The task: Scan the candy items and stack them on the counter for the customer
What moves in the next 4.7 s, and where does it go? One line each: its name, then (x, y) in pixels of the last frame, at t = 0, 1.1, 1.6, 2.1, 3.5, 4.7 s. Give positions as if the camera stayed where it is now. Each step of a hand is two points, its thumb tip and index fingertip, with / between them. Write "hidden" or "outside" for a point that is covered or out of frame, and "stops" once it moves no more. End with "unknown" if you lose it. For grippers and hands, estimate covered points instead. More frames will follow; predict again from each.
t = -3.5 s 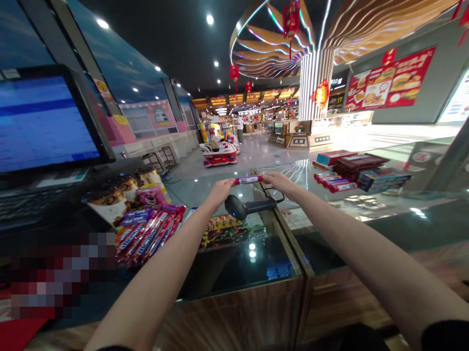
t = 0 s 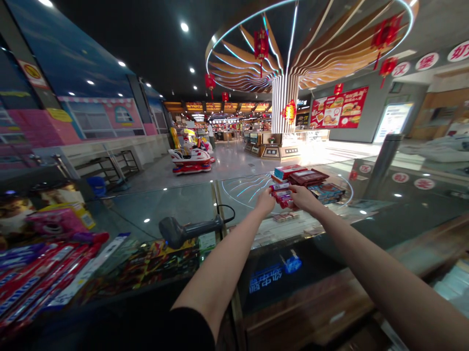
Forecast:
purple candy tube: (82, 237) (82, 237) (82, 237) (82, 237) (149, 226) (171, 214)
left hand: (274, 198)/(279, 191) (228, 197)/(236, 191) (175, 203)/(187, 195) (138, 227)/(150, 218) (156, 235)/(161, 217) (158, 214)/(168, 213)
right hand: (290, 198)/(282, 192) (260, 203)/(253, 194) (228, 206)/(220, 198) (202, 215)/(194, 211) (202, 217)/(194, 214) (191, 216)/(184, 204)

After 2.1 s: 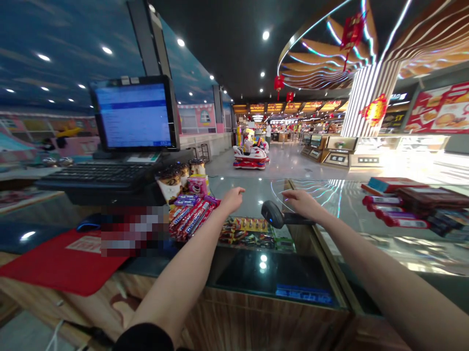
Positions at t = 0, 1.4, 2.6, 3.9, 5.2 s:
purple candy tube: (210, 200) (248, 197) (273, 191) (264, 190) (256, 192)
dark gray barcode scanner: (281, 215) (281, 215) (281, 215) (282, 215) (283, 204)
left hand: (240, 195)/(246, 192) (250, 205)/(253, 193) (263, 188)/(266, 190) (255, 193)/(255, 186) (248, 195)/(249, 188)
right hand: (290, 200)/(280, 194) (291, 201)/(281, 198) (283, 198)/(277, 186) (285, 207)/(280, 194) (291, 216)/(285, 205)

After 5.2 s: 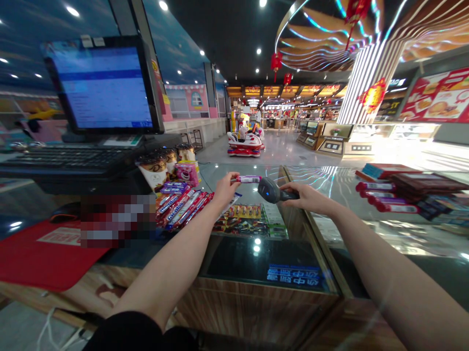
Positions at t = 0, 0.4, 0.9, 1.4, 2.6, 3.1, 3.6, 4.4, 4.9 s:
purple candy tube: (248, 179) (249, 179) (249, 180) (249, 178) (261, 172) (287, 163) (355, 170) (379, 182) (381, 185)
left hand: (240, 183)/(240, 175) (239, 182)/(240, 175) (239, 182)/(240, 175) (239, 182)/(240, 174) (249, 173)/(249, 163) (272, 165)/(277, 159) (337, 176)/(344, 166) (368, 194)/(374, 183) unknown
right hand: (284, 204)/(278, 192) (284, 205)/(278, 193) (284, 208)/(277, 195) (281, 207)/(276, 197) (274, 181)/(268, 171) (300, 169)/(293, 163) unknown

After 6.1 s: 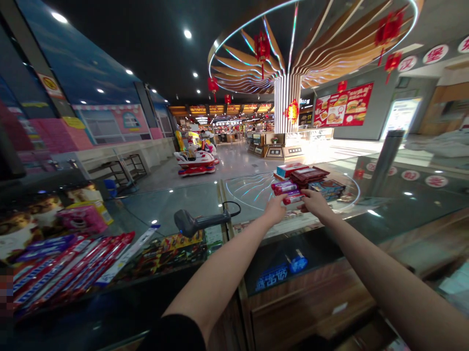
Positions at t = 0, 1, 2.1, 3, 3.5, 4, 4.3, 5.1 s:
red candy tube: (294, 199) (290, 195) (283, 181) (283, 184) (283, 184) (283, 186) (281, 190) hidden
right hand: (301, 200)/(298, 190) (301, 197)/(296, 187) (292, 188)/(288, 175) (292, 189)/(288, 177) (293, 190)/(288, 178) (295, 190)/(290, 178) (291, 197)/(285, 186) (247, 202)/(239, 195)

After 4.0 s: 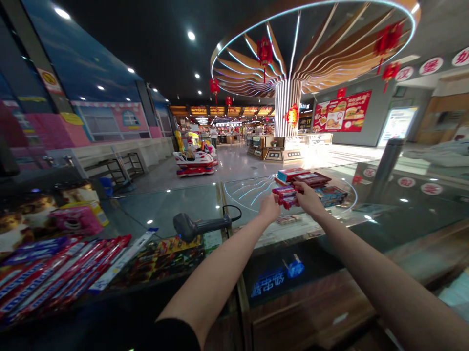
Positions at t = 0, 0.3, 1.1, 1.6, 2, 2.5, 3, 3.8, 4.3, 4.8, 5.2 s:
pink candy box: (77, 220) (77, 220) (77, 220) (77, 220) (77, 220) (72, 231) (91, 226) (117, 219) (143, 218) (140, 220) (157, 220)
yellow candy box: (94, 210) (94, 210) (94, 210) (94, 210) (94, 210) (85, 216) (98, 213) (119, 207) (137, 206) (132, 210) (132, 210)
left hand: (277, 207)/(281, 199) (269, 209)/(275, 201) (216, 204)/(224, 200) (174, 212)/(182, 206) (158, 219)/(167, 214) (119, 229)/(113, 219) (103, 223)/(91, 206) (141, 213)/(139, 206) (123, 208)/(120, 200) (121, 226)/(129, 214) (138, 222)/(150, 218)
right hand: (297, 196)/(292, 183) (293, 203)/(287, 190) (248, 206)/(240, 199) (223, 210)/(215, 204) (219, 210)/(212, 209) (220, 212)/(215, 211) (222, 210)/(217, 209) (221, 211)/(216, 210) (197, 202)/(191, 201) (155, 214)/(142, 208) (160, 214)/(161, 209)

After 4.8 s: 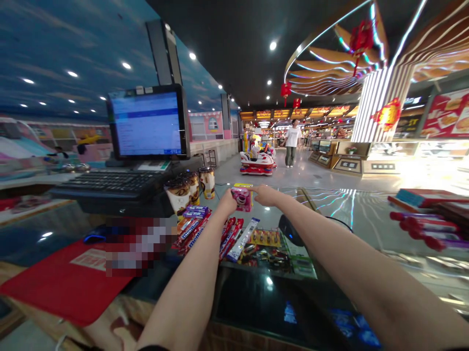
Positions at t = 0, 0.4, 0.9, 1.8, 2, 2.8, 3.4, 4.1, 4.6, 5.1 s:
dark gray barcode scanner: (290, 231) (290, 231) (290, 231) (290, 231) (290, 231) (301, 229) (302, 225) (309, 215) (309, 216) (305, 227)
pink candy box: (242, 200) (256, 204) (286, 190) (303, 190) (300, 190) (284, 192) (280, 194) (283, 197) stops
left hand: (232, 201)/(235, 193) (244, 201)/(251, 201) (267, 196)/(270, 181) (282, 200)/(280, 187) (283, 199)/(280, 188) (268, 198)/(269, 188) (263, 200)/(266, 192) (265, 202)/(271, 194) stops
right hand: (257, 198)/(246, 190) (262, 199)/(261, 195) (291, 190)/(294, 188) (309, 196)/(312, 186) (310, 196)/(310, 186) (319, 240)/(300, 216) (313, 238)/(303, 221) (318, 233)/(308, 216) (318, 233)/(309, 218) (317, 245)/(306, 226)

